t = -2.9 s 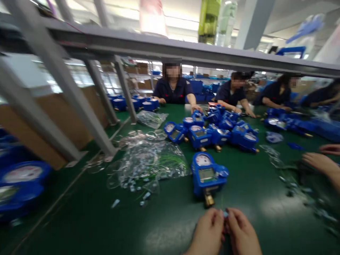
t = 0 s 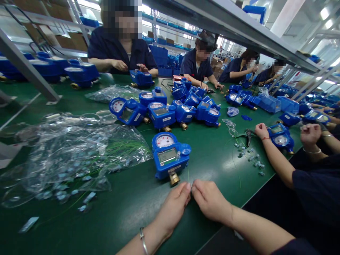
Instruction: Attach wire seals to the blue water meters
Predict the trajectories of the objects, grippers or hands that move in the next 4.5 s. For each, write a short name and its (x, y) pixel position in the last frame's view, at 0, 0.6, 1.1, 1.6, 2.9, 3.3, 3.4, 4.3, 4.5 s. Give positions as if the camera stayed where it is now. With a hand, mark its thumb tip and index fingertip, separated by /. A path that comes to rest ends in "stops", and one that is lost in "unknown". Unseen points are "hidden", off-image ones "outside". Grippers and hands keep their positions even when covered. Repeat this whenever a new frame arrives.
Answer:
blue water meter: (170, 157) (170, 157) (170, 157) (170, 157) hidden (166, 155) (169, 157) (163, 160) (170, 160)
pale blue seal with green wire: (191, 189) (188, 191) (190, 187) (193, 186) hidden (206, 172) (200, 177) (176, 177) (176, 177)
right hand: (194, 189)/(194, 198) (193, 188)/(194, 198) (194, 183)/(193, 193) (196, 182)/(195, 194) unknown

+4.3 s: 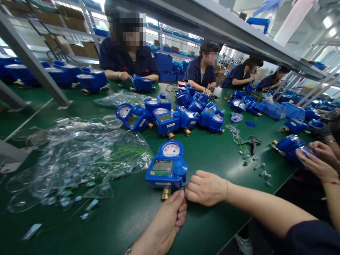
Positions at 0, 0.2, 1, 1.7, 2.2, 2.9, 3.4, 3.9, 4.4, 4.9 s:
blue water meter: (167, 167) (174, 167) (175, 173) (166, 173) (166, 168) (166, 167) (176, 164) (177, 163) stops
pale blue seal with green wire: (184, 191) (184, 190) (184, 202) (184, 202) (184, 202) (184, 202) hidden hidden hidden hidden
pale blue seal with green wire: (32, 232) (32, 232) (32, 232) outside outside (197, 221) hidden hidden hidden (195, 182)
left hand: (185, 191)/(182, 199) (187, 193)/(185, 201) (184, 208)/(192, 216) outside outside (145, 190)/(152, 167) (174, 182)/(175, 160) (172, 179)/(173, 163) (179, 191)/(177, 181) (190, 188)/(191, 196)
right hand: (190, 200)/(192, 196) (193, 199)/(195, 196) (191, 200)/(199, 177) (176, 186)/(172, 171) (196, 187)/(196, 166) (211, 205)/(205, 200) (213, 196)/(209, 191) (204, 185)/(202, 183) (199, 185)/(195, 181) (201, 186)/(196, 175)

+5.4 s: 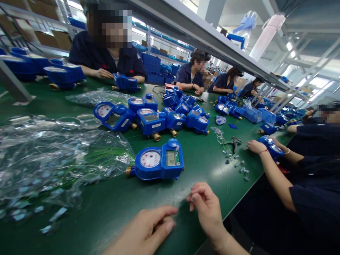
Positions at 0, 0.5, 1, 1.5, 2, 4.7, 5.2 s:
pale blue seal with green wire: (190, 198) (193, 191) (187, 194) (186, 196) (184, 198) hidden hidden
left hand: (171, 222)/(179, 215) (178, 202)/(185, 202) (180, 202)/(178, 208) (179, 201)/(177, 207) (179, 203)/(176, 210) unknown
right hand: (194, 194)/(191, 195) (194, 193)/(195, 182) (190, 200)/(191, 191) (188, 204)/(190, 195) (185, 210)/(189, 193) (218, 144)/(214, 143) (207, 156)/(207, 151)

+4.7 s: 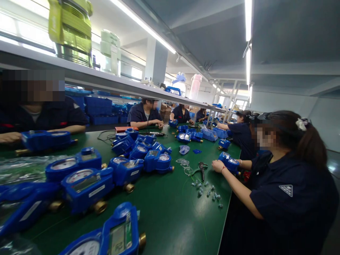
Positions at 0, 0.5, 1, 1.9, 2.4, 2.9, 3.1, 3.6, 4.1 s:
blue water meter: (106, 239) (106, 239) (106, 239) (106, 239) (106, 239) (106, 239) (106, 239) (106, 239) outside
right hand: (180, 197)/(178, 195) (169, 221)/(170, 211) outside outside outside outside outside outside (162, 220)/(142, 231)

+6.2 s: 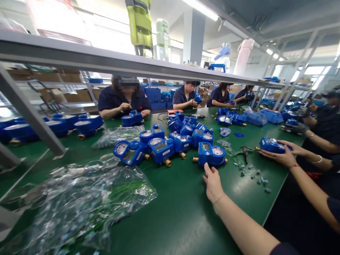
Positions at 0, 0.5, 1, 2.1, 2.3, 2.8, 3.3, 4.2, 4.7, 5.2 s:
blue water meter: (211, 154) (205, 166) (197, 182) (203, 191) (196, 190) (186, 187) (185, 180) stops
bunch of green wire seals: (80, 227) (80, 227) (80, 227) (94, 253) (84, 254) (123, 251) (124, 240) (99, 240) stops
pale blue seal with green wire: hidden hidden hidden hidden hidden hidden hidden (214, 244) (222, 207) (222, 197)

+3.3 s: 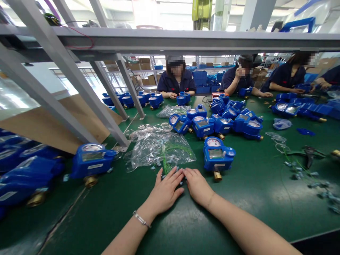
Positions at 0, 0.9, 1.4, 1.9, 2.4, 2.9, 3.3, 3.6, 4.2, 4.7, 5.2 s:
bunch of green wire seals: (171, 170) (159, 164) stops
pale blue seal with green wire: hidden (234, 203) (250, 183) (252, 175) (245, 171) (242, 169) (235, 175) (238, 177) (242, 165) (237, 168) (237, 172)
left hand: (182, 189)/(187, 175) (210, 201)/(210, 189) (219, 195)/(221, 198) (235, 174)/(236, 173) (234, 167)/(232, 164) (235, 167)/(232, 163) (234, 175)/(237, 179) (227, 194)/(227, 204) (234, 190)/(233, 199) (227, 176)/(229, 178) (229, 174)/(229, 177)
right hand: (189, 181)/(182, 174) (244, 210)/(236, 208) (248, 195)/(240, 182) (252, 164)/(248, 162) (245, 161)/(242, 160) (241, 161)/(239, 162) (243, 169)/(239, 157) (245, 182)/(239, 178) (241, 168)/(240, 153) (239, 168)/(235, 164) (240, 172)/(236, 168)

